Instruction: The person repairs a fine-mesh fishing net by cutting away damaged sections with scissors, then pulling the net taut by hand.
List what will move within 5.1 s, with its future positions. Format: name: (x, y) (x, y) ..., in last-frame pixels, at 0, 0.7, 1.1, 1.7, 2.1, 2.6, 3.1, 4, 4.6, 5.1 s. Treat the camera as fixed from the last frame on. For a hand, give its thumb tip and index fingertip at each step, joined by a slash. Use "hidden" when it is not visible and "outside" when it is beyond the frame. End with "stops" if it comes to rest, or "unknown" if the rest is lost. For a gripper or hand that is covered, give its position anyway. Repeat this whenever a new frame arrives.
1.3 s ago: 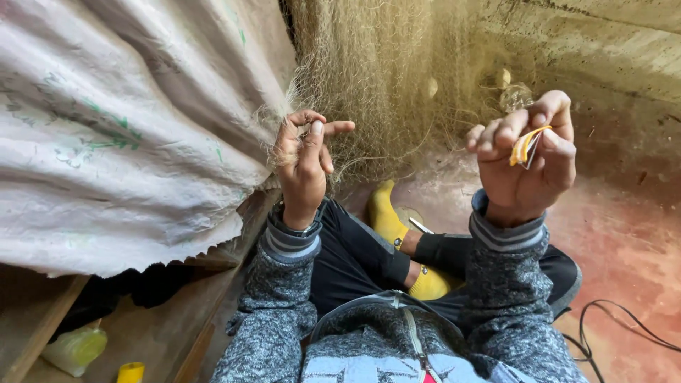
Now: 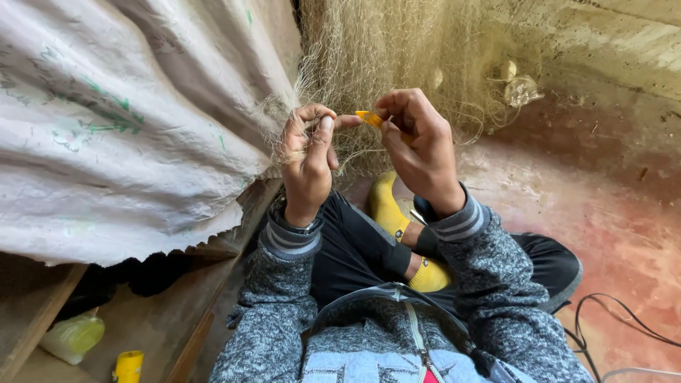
orange netting needle: (372, 119) (356, 108) (353, 109) (351, 111) (331, 120) (518, 142) (543, 169) (327, 91) (320, 94) (373, 62)
fine-mesh fishing net: (378, 69) (374, 62) (372, 61) (374, 59) (376, 58) (368, 77) (369, 80) (318, 72) (306, 74) (335, 84)
left hand: (329, 122)/(335, 120) (329, 122)/(338, 121) (329, 123)/(336, 122) (331, 127)/(340, 120) (333, 130)/(344, 126) (326, 124)/(334, 121) (319, 127)/(324, 128) (301, 135)/(306, 135) (298, 139)/(303, 137) (298, 141)/(304, 138)
right hand: (388, 122)/(379, 103) (371, 109)/(365, 92) (369, 106)/(365, 95) (364, 104)/(357, 86) (342, 117)/(326, 107) (530, 143)/(538, 116) (549, 172)/(543, 158) (338, 78)/(321, 93) (326, 85)/(310, 97) (383, 47)/(371, 56)

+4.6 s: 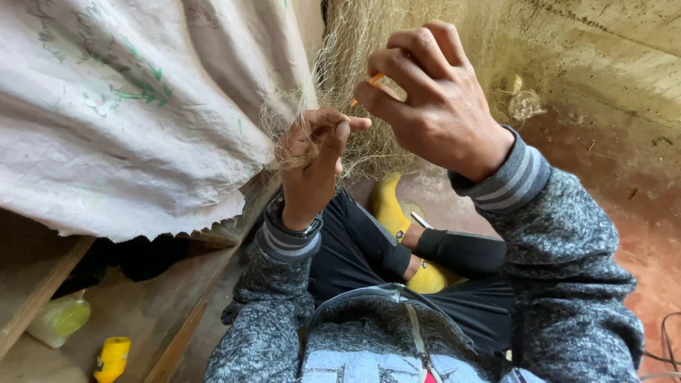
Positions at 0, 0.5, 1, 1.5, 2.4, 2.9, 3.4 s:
orange netting needle: (372, 82) (445, 52) (598, 148) (512, 87) (357, 90) (355, 85) (327, 59)
fine-mesh fishing net: (356, 62) (383, 75) (381, 81) (373, 82) (338, 76) (323, 84) (311, 86)
left hand: (341, 127)/(343, 125) (339, 129)/(344, 127) (335, 129)/(339, 128) (335, 132)/(342, 128) (331, 134)/(336, 126) (331, 122)/(337, 115) (325, 124)/(331, 119)
right hand: (379, 74)/(362, 85) (459, 38)/(444, 46) (584, 148)/(577, 135) (530, 76)/(516, 78) (357, 81)/(351, 92) (368, 95)/(355, 100) (319, 74)/(339, 78)

